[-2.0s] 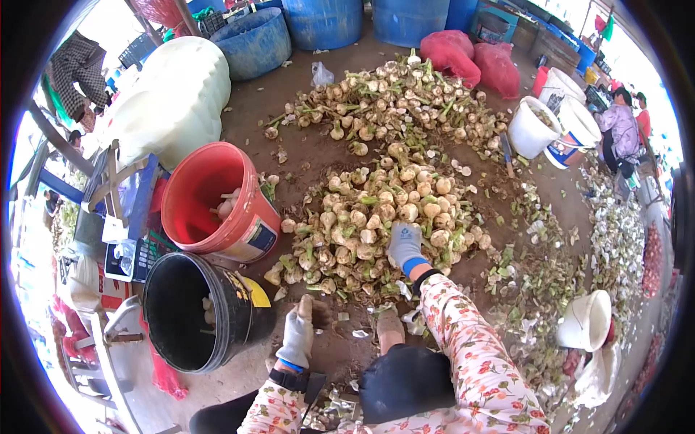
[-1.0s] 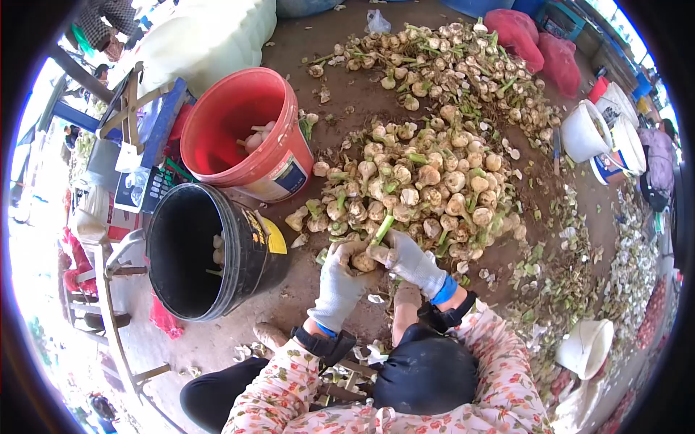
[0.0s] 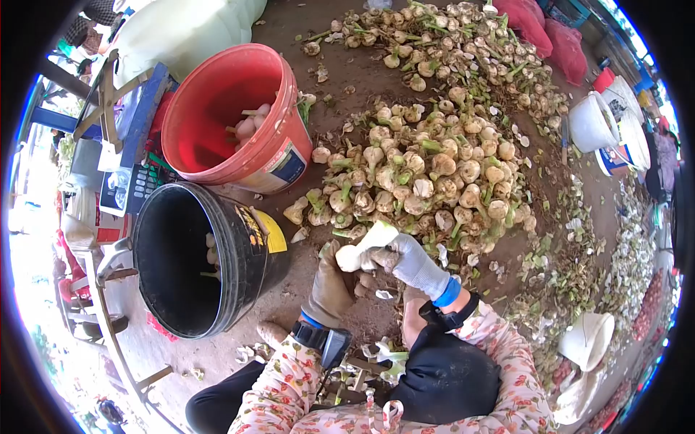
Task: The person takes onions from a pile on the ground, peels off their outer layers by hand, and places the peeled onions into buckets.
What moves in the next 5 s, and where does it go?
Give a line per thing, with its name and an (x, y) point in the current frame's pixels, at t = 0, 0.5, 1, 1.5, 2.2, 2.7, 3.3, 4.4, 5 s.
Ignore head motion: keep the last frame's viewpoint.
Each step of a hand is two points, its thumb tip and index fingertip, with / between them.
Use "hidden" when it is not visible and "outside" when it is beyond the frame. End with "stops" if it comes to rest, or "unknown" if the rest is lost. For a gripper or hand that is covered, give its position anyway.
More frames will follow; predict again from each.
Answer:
small onion with long thin stem: (350, 258) (359, 268) (341, 270) (131, 248) hidden hidden hidden hidden hidden
onion with green stem: hidden hidden hidden hidden (379, 247) (375, 257) (367, 256) (334, 244) (358, 244)
left hand: (327, 239)/(367, 255) (362, 280)/(360, 251) (316, 254)/(344, 250) (162, 265)/(194, 227) (385, 261)/(372, 229) (367, 262)/(373, 241) (356, 252)/(361, 240) (312, 245)/(321, 239) (342, 249)/(340, 244)
right hand: (370, 257)/(365, 255) (383, 264)/(379, 262) (375, 304)/(367, 290) (410, 214)/(408, 200) (385, 233)/(388, 225) (395, 249)/(389, 237) (398, 250)/(393, 246) (369, 288)/(360, 255) (375, 255)/(372, 216)

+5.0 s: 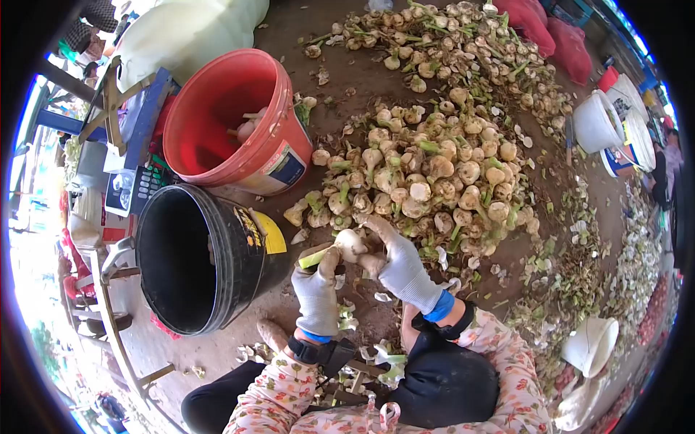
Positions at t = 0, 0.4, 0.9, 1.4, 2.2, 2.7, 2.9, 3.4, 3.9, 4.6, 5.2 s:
onion with green stem: (349, 245) (342, 244) (248, 244) hidden hidden hidden hidden hidden hidden hidden hidden
onion with green stem: hidden hidden hidden hidden (371, 264) (357, 262) (370, 255) (355, 262) (335, 254) hidden hidden
left hand: (332, 250)/(331, 246) (325, 252)/(328, 247) (230, 251)/(249, 230) (343, 251)/(354, 248) (376, 280)/(367, 251) (338, 247)/(363, 246) (348, 246)/(369, 252) (357, 263)/(358, 249) (310, 247)/(328, 242) (332, 254)/(342, 240) (385, 275)/(369, 238)
right hand: (365, 257)/(361, 217) (364, 255)/(369, 239) (385, 281)/(371, 280) (420, 205)/(422, 182) (376, 250)/(373, 240) (383, 260)/(382, 250) (387, 250)/(383, 245) (383, 258)/(379, 263) (422, 237)/(397, 231) (445, 201)/(446, 189) (392, 248)/(393, 241)

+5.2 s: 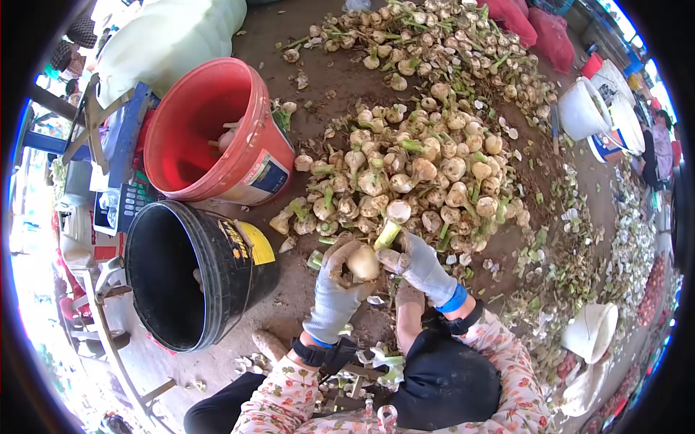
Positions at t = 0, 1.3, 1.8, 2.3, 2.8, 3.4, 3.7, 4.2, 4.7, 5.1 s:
onion with pale green stem: (364, 263) (350, 257) (340, 288) (314, 256) (167, 136) hidden hidden hidden hidden hidden
large onion with short stem: (422, 169) (422, 169) (422, 169) (422, 169) (397, 208) (360, 262) (360, 266) (345, 264) (343, 249) (348, 259)
left hand: (373, 281)/(354, 244) (351, 266)/(341, 246) (325, 262)/(352, 263) (281, 253)/(302, 246) (293, 233)/(313, 222) (373, 277)/(356, 236) (371, 279)/(361, 239) (323, 254)/(357, 251) (352, 264)/(336, 239) (354, 274)/(341, 239)
right hand: (378, 253)/(380, 245) (386, 268)/(382, 268) (392, 276)/(382, 263) (427, 264)/(405, 242) (428, 181)/(417, 161) (369, 248)/(369, 228) (378, 253)/(373, 243) (376, 255)/(373, 247) (371, 261)/(377, 249) (382, 259)/(382, 250)

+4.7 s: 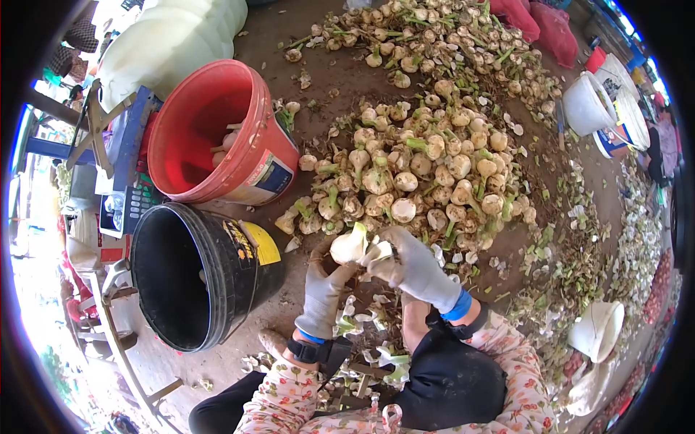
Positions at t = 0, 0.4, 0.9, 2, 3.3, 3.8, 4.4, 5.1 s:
large onion with short stem: (347, 248) (354, 258) (332, 276) (327, 251) hidden hidden hidden hidden
round onion with green stem: hidden hidden hidden hidden (371, 269) (373, 270) (365, 268) (362, 257)
left hand: (356, 264)/(340, 239) (357, 274)/(345, 238) (311, 262)/(344, 258) (293, 241)/(320, 235) (383, 286)/(374, 250) (384, 287)/(374, 248) (364, 276)/(361, 245) (365, 270)/(355, 247)
right hand: (374, 261)/(381, 248) (386, 259)/(385, 250) (396, 269)/(386, 263) (376, 302)/(372, 298) (381, 257)/(383, 248) (382, 258)/(384, 250) (383, 260)/(378, 254) (395, 260)/(383, 239)

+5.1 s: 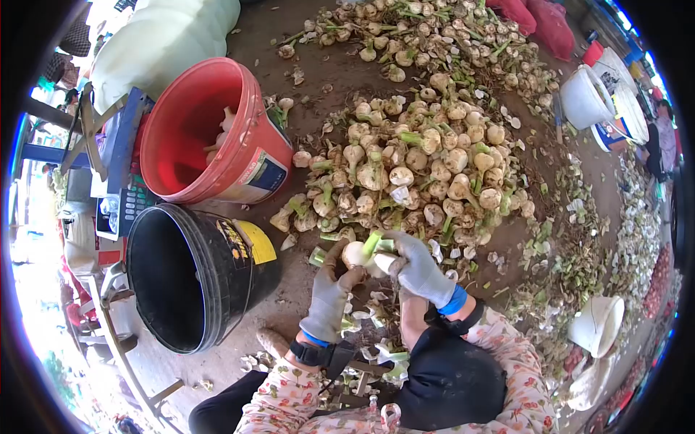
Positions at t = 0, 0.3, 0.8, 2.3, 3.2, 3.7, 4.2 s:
round onion with green stem: (356, 255) (357, 261) (349, 267) (344, 284) (342, 265) (151, 126) (208, 143)
onion with thick pale stem: (401, 176) (401, 176) (401, 176) (401, 176) (401, 176) (400, 177) (359, 240)
left hand: (360, 269)/(350, 245) (358, 269)/(344, 246) (357, 273)/(347, 252) (340, 262)/(351, 261) (313, 259)/(336, 248) (229, 210)/(257, 189) (373, 252)/(352, 227)
right hand: (391, 258)/(378, 237) (382, 265)/(376, 246) (380, 276)/(374, 257) (375, 270)/(358, 264) (366, 253)/(366, 236) (407, 188)/(402, 177) (383, 253)/(383, 230)

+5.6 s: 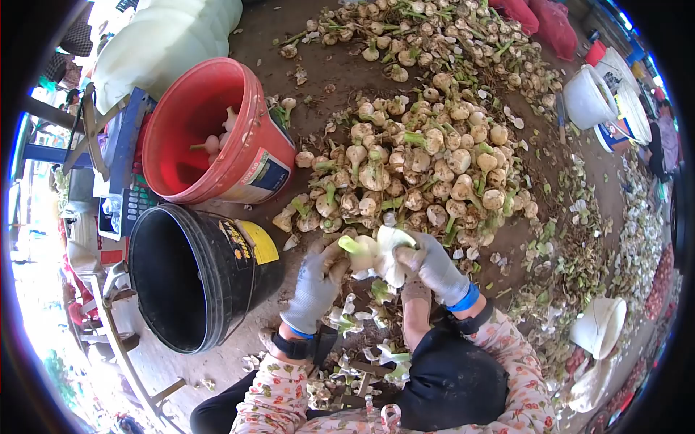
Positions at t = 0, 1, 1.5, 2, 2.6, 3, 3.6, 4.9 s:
onion with thick pale stem: (363, 254) (272, 256) (194, 278) hidden hidden hidden hidden hidden
onion with long thick stem: hidden hidden hidden (364, 259) (363, 271) (355, 259) (348, 261) (219, 127)
left hand: (351, 264)/(347, 238) (239, 261)/(256, 246) (275, 257)/(300, 243) (378, 273)/(356, 239) (355, 271)/(359, 248) (325, 253)/(367, 252) (343, 256)/(351, 243) (363, 262)/(350, 239)
right hand: (395, 250)/(385, 245) (426, 266)/(401, 246) (415, 208)/(411, 193) (381, 247)/(377, 232) (386, 258)/(382, 254) (384, 250)/(379, 237) (387, 263)/(379, 263) (417, 215)/(417, 206)

